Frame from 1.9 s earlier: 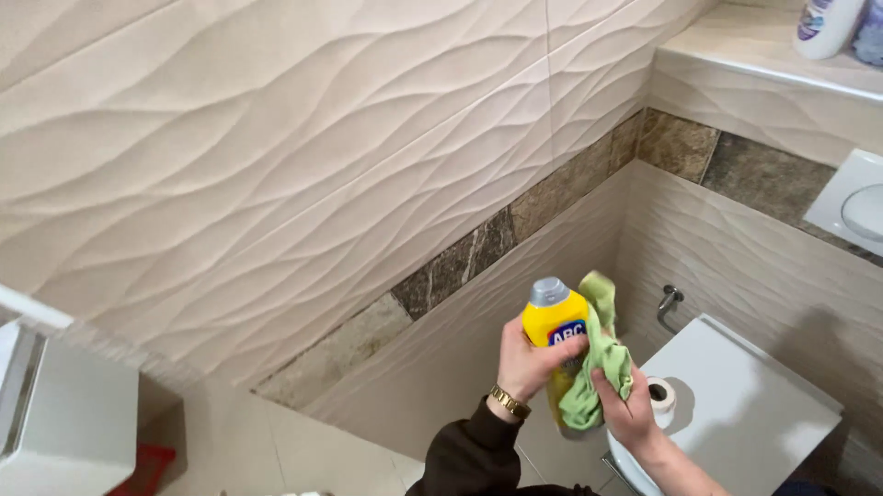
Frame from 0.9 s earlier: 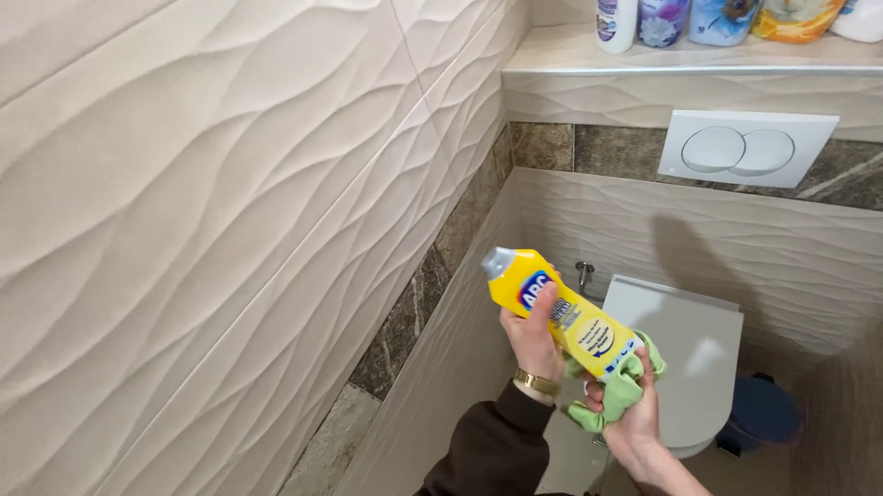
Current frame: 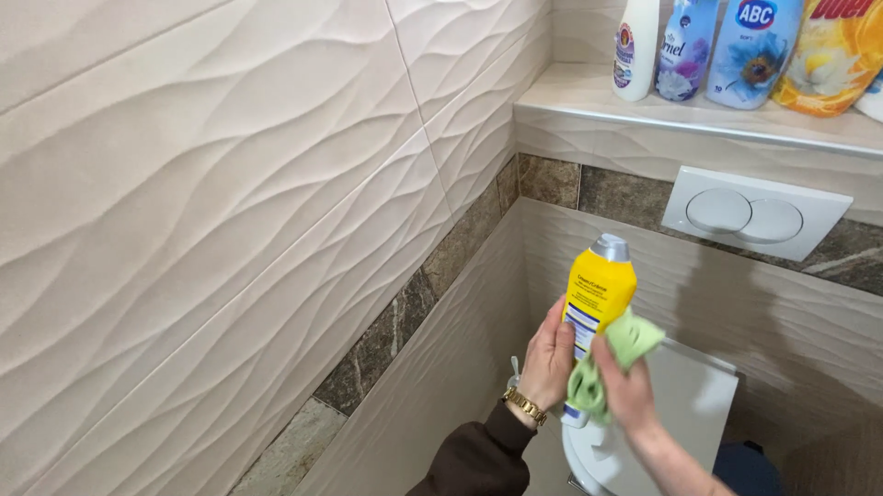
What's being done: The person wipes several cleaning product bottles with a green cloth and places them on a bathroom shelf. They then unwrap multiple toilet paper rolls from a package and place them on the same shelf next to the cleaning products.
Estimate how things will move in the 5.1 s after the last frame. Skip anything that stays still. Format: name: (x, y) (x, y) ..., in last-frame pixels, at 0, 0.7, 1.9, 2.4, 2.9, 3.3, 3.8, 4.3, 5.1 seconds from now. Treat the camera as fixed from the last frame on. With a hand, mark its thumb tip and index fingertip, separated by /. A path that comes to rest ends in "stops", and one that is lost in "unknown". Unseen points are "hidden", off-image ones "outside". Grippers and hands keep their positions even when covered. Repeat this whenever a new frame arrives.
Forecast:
yellow ABC cream cleaner bottle: (590, 314) (627, 282) (703, 189) (699, 102) (667, 39) (669, 32) (674, 25) (680, 21) (656, 29)
green cloth: (611, 358) (651, 364) (766, 308) (754, 267) (801, 252) (764, 233) (756, 228) (746, 232) (742, 233)
left hand: (567, 322)/(569, 292) (604, 300)/(611, 279) (702, 233)/(687, 201) (707, 150)/(685, 121) (682, 76)/(648, 61) (677, 68)/(652, 48) (675, 62)/(659, 40) (675, 59)/(662, 41) (661, 67)/(644, 44)
right hand: (597, 341)/(595, 326) (617, 362)/(618, 334) (759, 288)/(742, 287) (745, 254)/(735, 249) (790, 240)/(785, 239) (754, 221)/(753, 222) (744, 216)/(746, 222) (732, 223)/(735, 232) (733, 223)/(734, 224)

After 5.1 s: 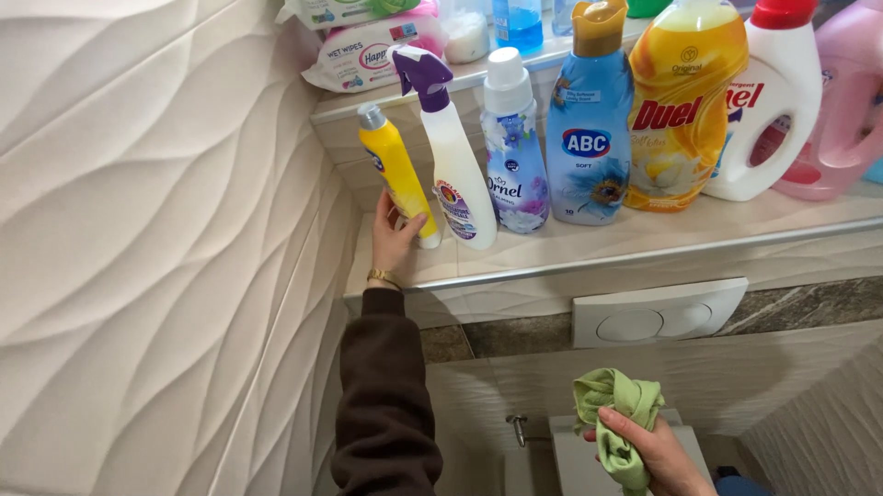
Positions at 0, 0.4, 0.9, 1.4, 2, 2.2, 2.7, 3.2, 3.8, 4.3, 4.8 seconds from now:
yellow ABC cream cleaner bottle: (399, 176) (473, 204) (547, 159) (536, 166) (550, 172) (550, 172) (550, 172) hidden hidden hidden hidden
green cloth: (617, 417) (625, 415) (681, 408) (691, 414) (679, 421) (676, 435) (661, 472) outside outside hidden hidden
left hand: (424, 216)/(389, 186) (511, 251)/(455, 222) (576, 201)/(518, 188) (570, 204)/(502, 192) (593, 261)/(516, 240) (605, 316)/(531, 287) (570, 426)/(528, 397) outside outside unknown
right hand: (603, 410)/(596, 398) (612, 409)/(601, 398) (667, 402)/(654, 389) (678, 406)/(663, 386) (666, 412)/(650, 396) (663, 423)/(646, 411) (648, 471)/(626, 455) outside outside unknown

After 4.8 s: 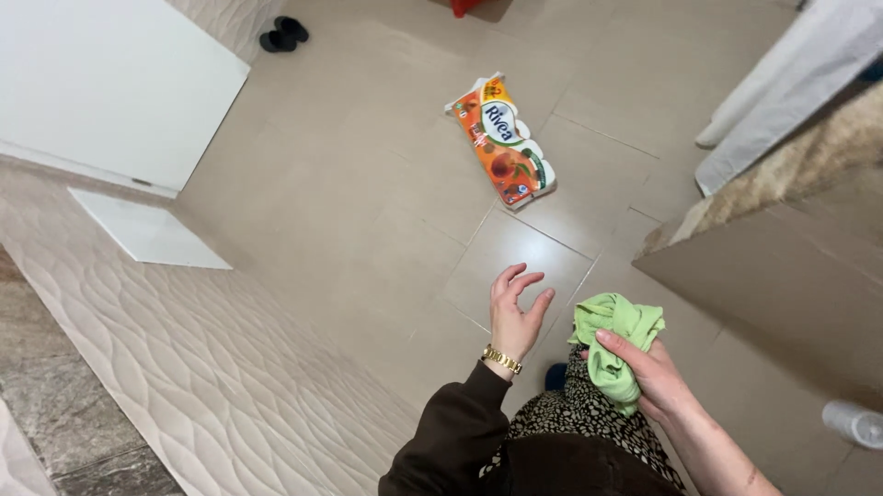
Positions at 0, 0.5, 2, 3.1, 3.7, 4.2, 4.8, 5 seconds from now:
green cloth: (617, 340) (567, 243) (522, 218) (522, 217) (532, 222) (593, 231) (696, 373) (745, 447)
orange and white toilet paper package: (501, 143) (501, 143) (500, 156) (502, 157) (513, 158) (566, 160) (696, 271) (772, 340)
left hand: (550, 292)/(543, 278) (513, 228)/(502, 236) (527, 211)/(520, 195) (519, 201)/(516, 199) (507, 198)/(505, 199) (546, 203)/(546, 202) (652, 279)/(647, 274) (722, 334)/(718, 329)
right hand: (598, 334)/(592, 321) (553, 249)/(554, 246) (519, 246)/(526, 256) (518, 243)/(525, 253) (523, 242)/(536, 250) (573, 246)/(572, 255) (672, 353)/(685, 357) (718, 415)/(727, 416)

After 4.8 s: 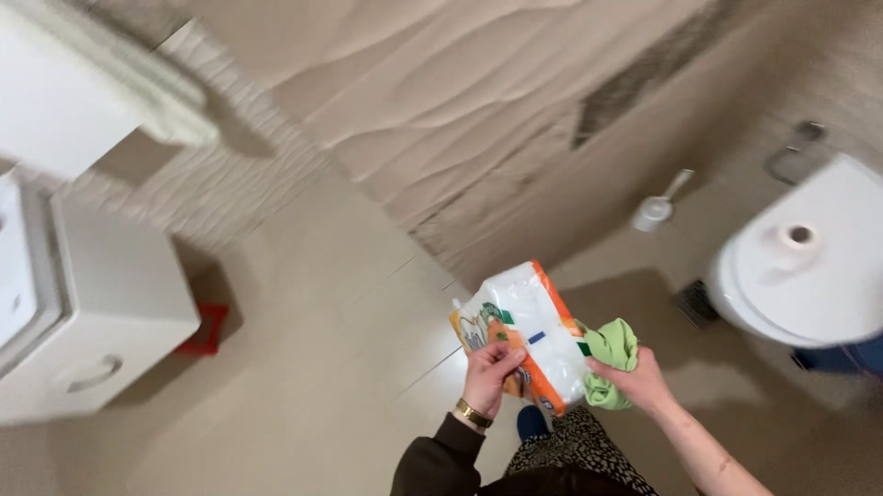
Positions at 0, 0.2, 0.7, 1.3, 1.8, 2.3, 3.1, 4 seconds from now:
green cloth: (608, 361) (675, 362) outside outside outside outside outside outside
orange and white toilet paper package: (524, 338) (577, 324) outside outside outside outside outside outside
left hand: (522, 353)/(516, 354) (582, 332)/(577, 331) (868, 287)/(868, 291) outside outside outside outside outside
right hand: (588, 365)/(596, 351) (648, 361)/(652, 349) outside outside outside outside outside outside

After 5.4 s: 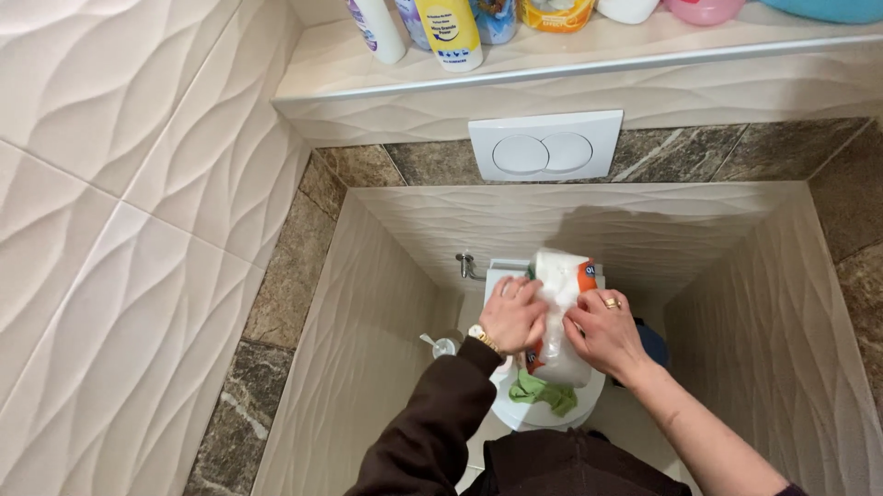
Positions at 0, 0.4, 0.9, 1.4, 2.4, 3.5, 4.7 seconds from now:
orange and white toilet paper package: (561, 316) (559, 307) (545, 304) (551, 303) (556, 300) (533, 319) (523, 318)
full white toilet paper roll: hidden hidden hidden hidden (494, 349) (494, 349) (479, 402)
left hand: (545, 316)/(541, 310) (544, 291)/(548, 268) (509, 276)/(525, 248) (536, 325)/(520, 272) (513, 272)/(519, 281) (489, 297)/(471, 285) (522, 363)/(491, 315)
right hand: (564, 319)/(575, 322) (560, 322)/(566, 325) (564, 340)/(585, 350) (554, 330)/(564, 315) (536, 344)/(549, 351) (548, 329)/(556, 283) (546, 353)/(516, 325)

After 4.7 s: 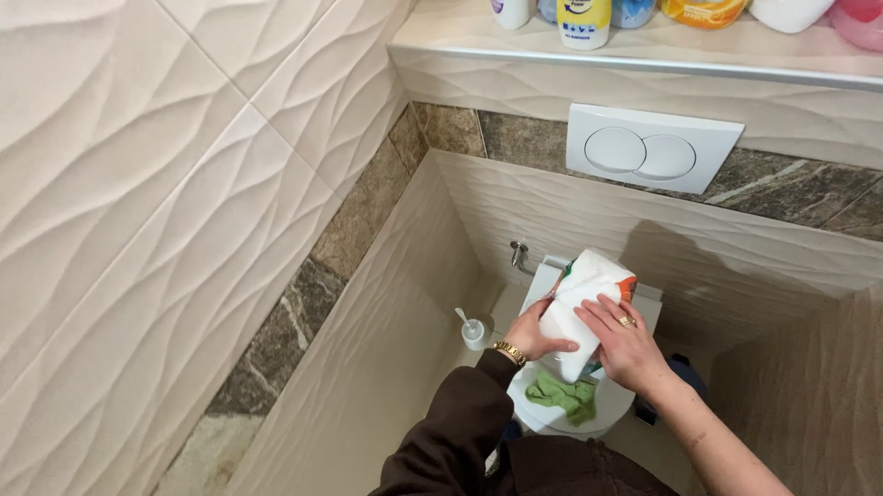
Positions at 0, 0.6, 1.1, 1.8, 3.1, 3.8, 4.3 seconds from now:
orange and white toilet paper package: (588, 309) (594, 306) (591, 295) (585, 293) (630, 329) (631, 339) (634, 336)
full white toilet paper roll: (567, 339) (512, 266) (519, 251) (498, 225) (468, 31) (470, 26) (480, 11)
left hand: (577, 350)/(554, 298) (563, 344)/(555, 293) (562, 309)/(539, 269) (499, 240)/(466, 215) (504, 70)/(502, 33) (516, 80)/(468, 47) (536, 42)/(497, 24)
right hand: (603, 349)/(579, 313) (610, 349)/(598, 297) (592, 324)/(605, 303) (593, 313)/(605, 296) (587, 333)/(597, 322) stops

